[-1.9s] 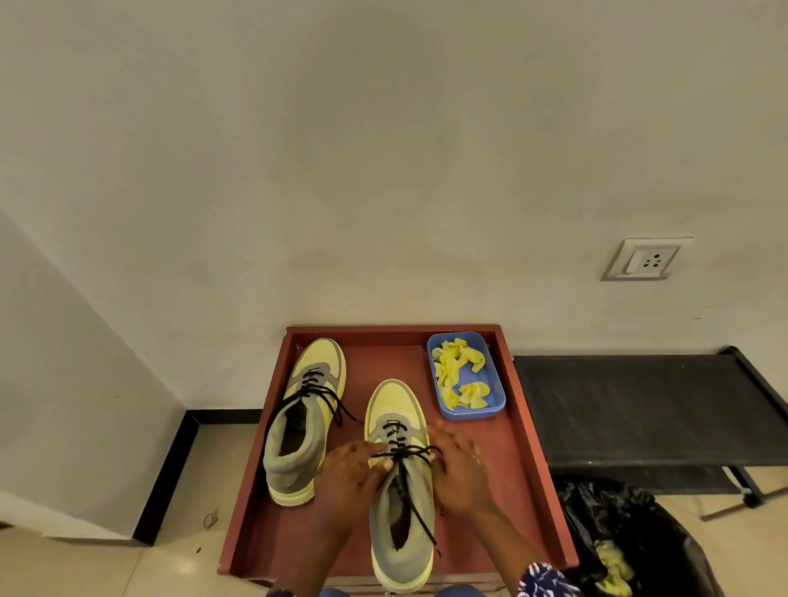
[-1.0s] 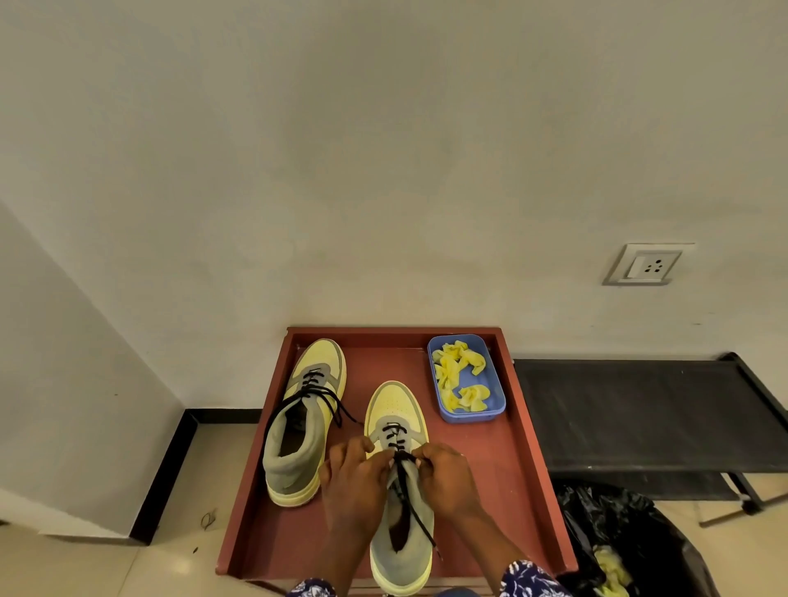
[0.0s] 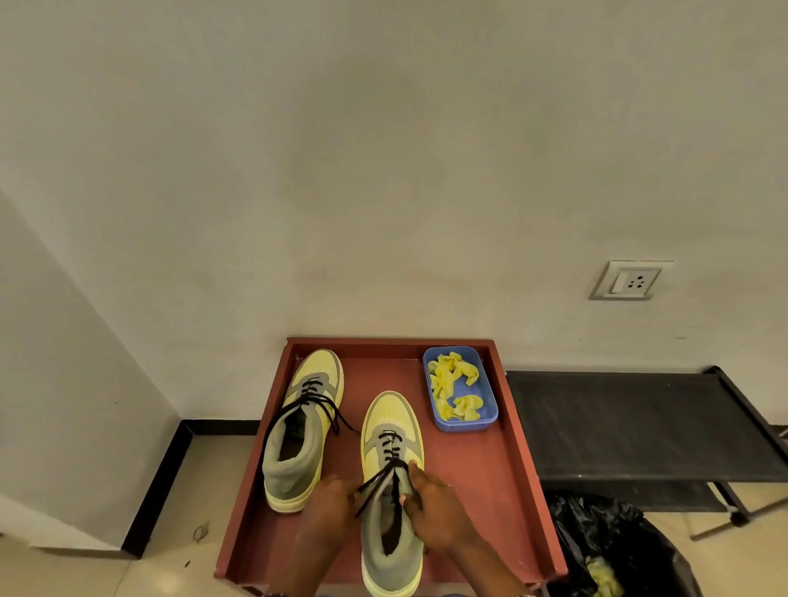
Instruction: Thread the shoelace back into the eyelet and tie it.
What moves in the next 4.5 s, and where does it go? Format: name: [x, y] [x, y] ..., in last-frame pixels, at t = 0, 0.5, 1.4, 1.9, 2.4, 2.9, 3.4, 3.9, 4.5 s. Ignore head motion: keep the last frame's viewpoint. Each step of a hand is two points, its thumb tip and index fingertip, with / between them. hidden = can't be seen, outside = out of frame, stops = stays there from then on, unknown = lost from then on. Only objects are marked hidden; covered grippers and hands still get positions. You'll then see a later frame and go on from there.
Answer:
yellow and grey sneaker: [393, 490] [392, 492] [389, 486] [369, 452] [367, 427] [365, 425] [365, 427] [366, 427] [373, 438]
yellow and grey sneaker: [302, 428] [302, 428] [302, 428] [302, 428] [302, 428] [302, 428] [306, 426] [312, 430] [317, 440]
black shoelace: [394, 462] [394, 462] [391, 460] [369, 428] [367, 403] [366, 401] [367, 399] [367, 400] [374, 410]
left hand: [359, 479]/[357, 491] [360, 484]/[372, 486] [368, 493]/[365, 504] [342, 459]/[344, 471] [341, 434]/[342, 442] [344, 427]/[339, 443] [281, 427]/[267, 426] [307, 451]/[297, 457] [304, 479]/[312, 475]
right hand: [403, 486]/[408, 450] [402, 496]/[419, 459] [403, 500]/[419, 460] [383, 462]/[395, 433] [379, 436]/[390, 410] [372, 433]/[387, 412] [373, 432]/[390, 423] [367, 444]/[387, 418] [378, 471]/[396, 430]

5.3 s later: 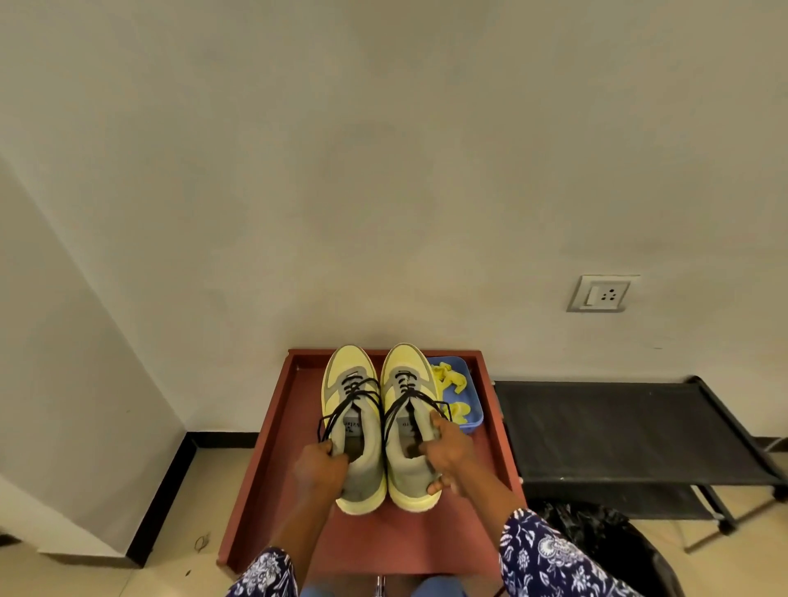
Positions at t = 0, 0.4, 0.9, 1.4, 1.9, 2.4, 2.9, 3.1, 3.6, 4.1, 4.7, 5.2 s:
yellow and grey sneaker: [410, 426] [481, 410] [574, 420] [603, 430] [598, 429] [587, 430] stops
yellow and grey sneaker: [353, 427] [421, 406] [514, 412] [549, 421] [543, 430] stops
black shoelace: [409, 393] [481, 374] [575, 386] [608, 401] [603, 405] [593, 411] stops
left hand: [343, 458]/[345, 460] [413, 437]/[416, 442] [513, 441]/[509, 443] [547, 449]/[549, 451] [539, 455]/[540, 454] [538, 456]/[533, 454] [543, 456]/[544, 459] [546, 448]/[550, 455] [503, 403]/[505, 403] [428, 419]/[429, 415] [427, 419]/[425, 416] [433, 418]/[429, 407]
right hand: [423, 448]/[433, 409] [505, 432]/[511, 395] [609, 441]/[602, 408] [639, 451]/[636, 424] [632, 452]/[626, 427] [625, 453]/[618, 427] [618, 457]/[614, 429] [610, 444]/[618, 430] [579, 391]/[579, 385] [518, 434]/[508, 431] [494, 409]/[492, 416] [478, 421]/[475, 422]

